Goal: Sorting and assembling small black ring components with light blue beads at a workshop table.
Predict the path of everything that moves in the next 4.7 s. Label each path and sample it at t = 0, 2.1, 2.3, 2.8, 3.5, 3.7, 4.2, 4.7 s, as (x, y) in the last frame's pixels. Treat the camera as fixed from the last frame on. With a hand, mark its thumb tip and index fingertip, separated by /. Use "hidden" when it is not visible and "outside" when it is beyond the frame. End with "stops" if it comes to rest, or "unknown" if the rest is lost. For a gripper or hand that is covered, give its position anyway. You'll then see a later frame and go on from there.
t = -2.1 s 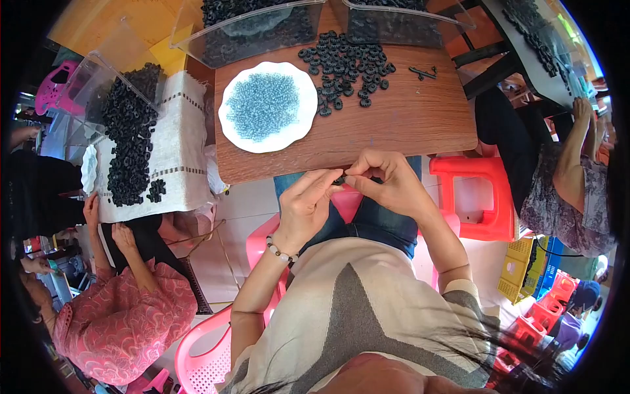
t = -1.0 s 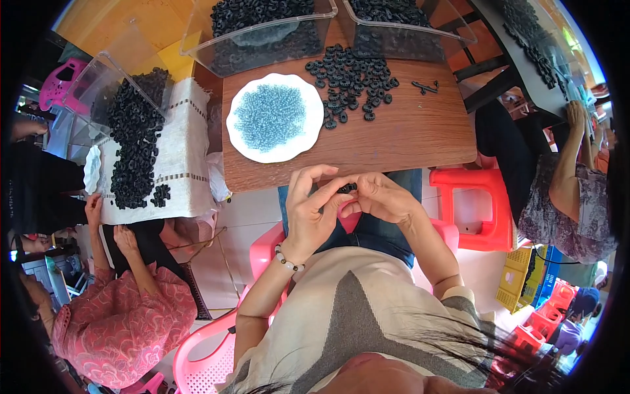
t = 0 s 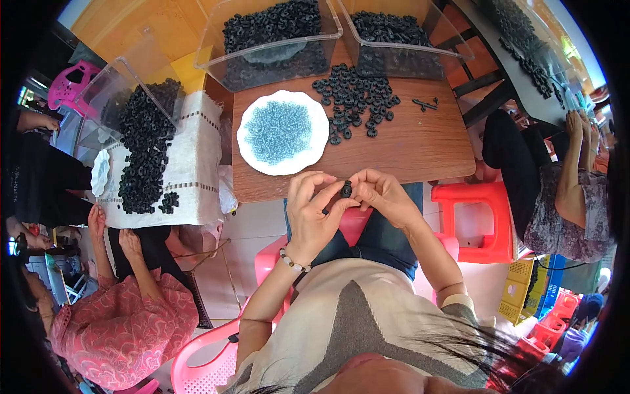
black ring component: hidden hidden (329, 182) (315, 186) (302, 183) (309, 185) (322, 192) (335, 193)
small light blue bead: hidden hidden hidden hidden (310, 169) (313, 182) (326, 189) (328, 187)
left hand: (348, 201)/(343, 183) (343, 183)/(348, 173) (326, 184)/(332, 176) (313, 188)/(316, 176) (300, 185)/(308, 173) (308, 187)/(314, 174) (321, 195)/(325, 181) (332, 196)/(338, 186)
right hand: (357, 186)/(349, 186) (354, 187)/(347, 178) (345, 176)/(340, 166) (316, 147)/(318, 142) (319, 169)/(321, 165) (319, 182)/(322, 179) (333, 189)/(334, 186) (345, 191)/(347, 189)

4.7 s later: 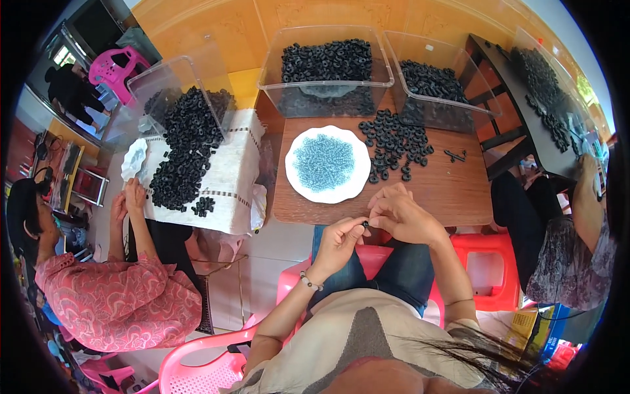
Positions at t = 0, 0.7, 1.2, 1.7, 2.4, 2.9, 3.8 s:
black ring component: hidden hidden hidden hidden hidden (404, 160) (398, 185)
right hand: (375, 224)/(376, 222) (372, 215)/(375, 214) (373, 220)/(376, 218) (373, 222)/(377, 214) (410, 170)/(408, 167) (411, 162)/(409, 155) (400, 188)/(403, 185)

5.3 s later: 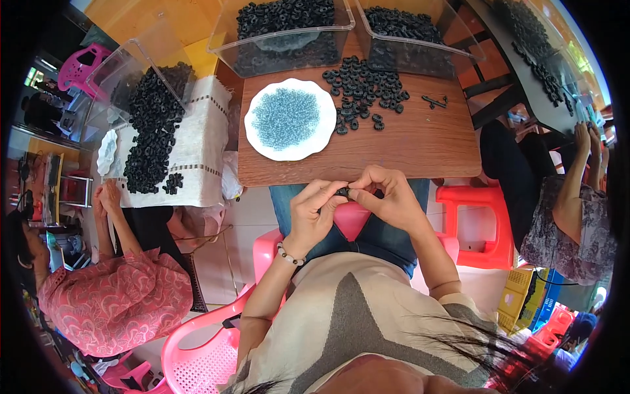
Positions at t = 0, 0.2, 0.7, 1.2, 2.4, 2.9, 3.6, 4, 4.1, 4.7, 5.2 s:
black ring component: (342, 192) (343, 195) (341, 187) (353, 194) (349, 189) (362, 153) hidden hidden hidden hidden hidden
black ring component: (348, 192) (348, 195) (347, 187) (358, 193) (351, 187) (363, 153) hidden hidden hidden hidden hidden
black ring component: hidden hidden hidden hidden hidden hidden (400, 108) (393, 111) (380, 121) (319, 174) (307, 178)
left hand: (344, 196)/(344, 181) (343, 198)/(345, 184) (345, 194)/(343, 179) (351, 201)/(356, 182) (349, 202)/(346, 179) (346, 196)/(343, 178) (346, 195)/(346, 190) (345, 191)/(345, 185) (344, 185)/(345, 178) (320, 180)/(321, 165) (310, 183)/(311, 171)
right hand: (354, 194)/(354, 191) (353, 197)/(355, 195) (360, 185)/(352, 176) (373, 181)/(340, 193) (370, 170)/(348, 183) (368, 142)/(367, 147) (402, 110)/(409, 105) (391, 121)/(398, 111) (382, 132)/(383, 118) (328, 179)/(318, 165) (318, 135)/(315, 127)

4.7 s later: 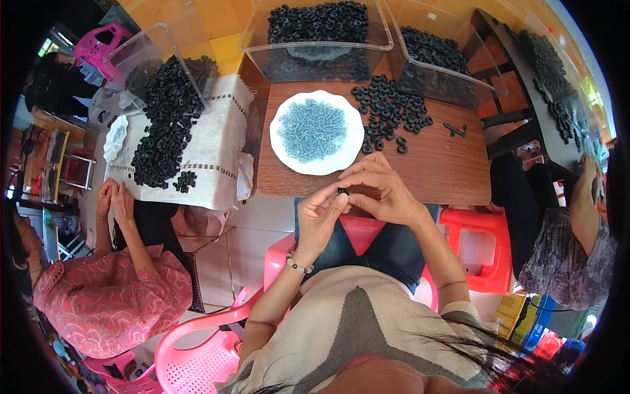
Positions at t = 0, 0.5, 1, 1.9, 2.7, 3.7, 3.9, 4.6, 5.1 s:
black ring component: (343, 191) (329, 193) (329, 187) (320, 146) hidden (347, 183) (353, 186) (355, 195) (360, 201)
small light blue bead: hidden hidden (336, 140) (330, 138) (322, 135) (356, 183) hidden hidden hidden
left hand: (343, 197)/(344, 182) (332, 199)/(333, 186) (330, 194)/(332, 180) (330, 147)/(328, 138) (317, 125)/(320, 121) (351, 190)/(350, 168) (355, 193)/(356, 173) (361, 202)/(361, 185) (366, 209)/(365, 194)
right hand: (351, 198)/(344, 182) (342, 150)/(340, 142) (342, 141)/(345, 138) (332, 129)/(333, 144) (329, 133)/(327, 140) (368, 186)/(368, 177) (370, 191)/(367, 182) (412, 157)/(411, 150) (399, 143)/(396, 138)

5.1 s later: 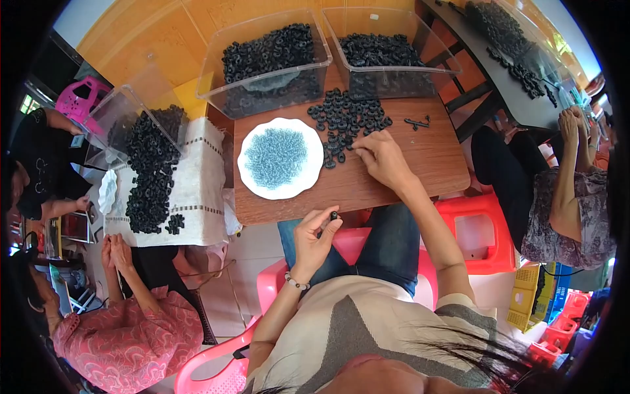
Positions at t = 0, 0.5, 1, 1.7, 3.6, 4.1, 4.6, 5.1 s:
black ring component: (334, 215) (335, 214) (338, 210) (336, 210) (336, 196) (337, 200) (341, 206) (342, 211)
black ring component: hidden hidden (346, 138) (341, 207) (340, 194) (340, 198) (344, 204) (346, 210)
left hand: (340, 221)/(337, 207) (342, 220)/(338, 205) (343, 216)/(342, 201) (338, 216)/(336, 198) (341, 200)/(337, 187) (342, 205)/(337, 191) (342, 211)/(341, 195) (340, 217)/(341, 198)
right hand: (362, 151)/(357, 146) (348, 149)/(341, 142) (352, 145)/(347, 135) (347, 208)/(343, 204) (343, 190)/(342, 188) (346, 195)/(342, 190) (350, 204)/(346, 198) (352, 209)/(352, 208)

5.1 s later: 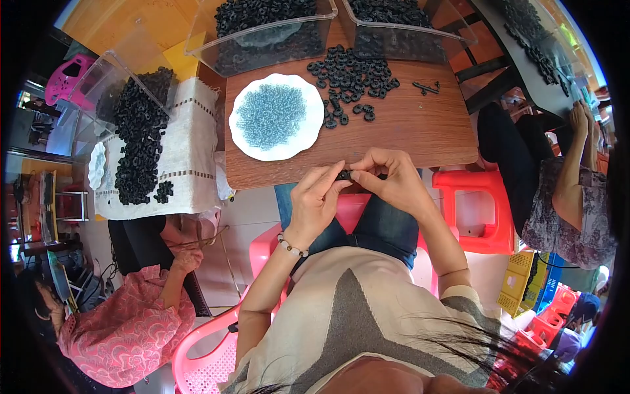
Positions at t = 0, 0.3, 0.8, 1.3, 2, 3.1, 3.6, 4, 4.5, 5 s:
black ring component: (344, 175) (345, 180) (351, 183) (354, 192) (349, 189) (356, 145) hidden hidden hidden hidden
black ring component: (348, 174) (348, 179) (354, 182) (357, 191) (352, 187) (357, 144) hidden hidden hidden hidden
black ring component: hidden hidden hidden hidden hidden hidden (394, 82) (394, 82) (385, 99) (335, 164)
left hand: (341, 182)/(344, 161) (340, 186)/(344, 169) (342, 188)/(348, 173) (341, 198)/(353, 180) (346, 197)/(349, 182) (353, 181)/(343, 164) (350, 187)/(344, 188) (354, 190)/(347, 192) (347, 175)/(344, 172) (337, 174)/(337, 155)
right hand: (355, 175)/(354, 173) (355, 178)/(356, 178) (357, 181)/(357, 176) (364, 188)/(338, 185) (360, 182)/(340, 188) (360, 139)/(361, 138) (407, 57)/(406, 52) (397, 89)/(398, 76) (387, 108)/(388, 97) (342, 167)/(337, 147)

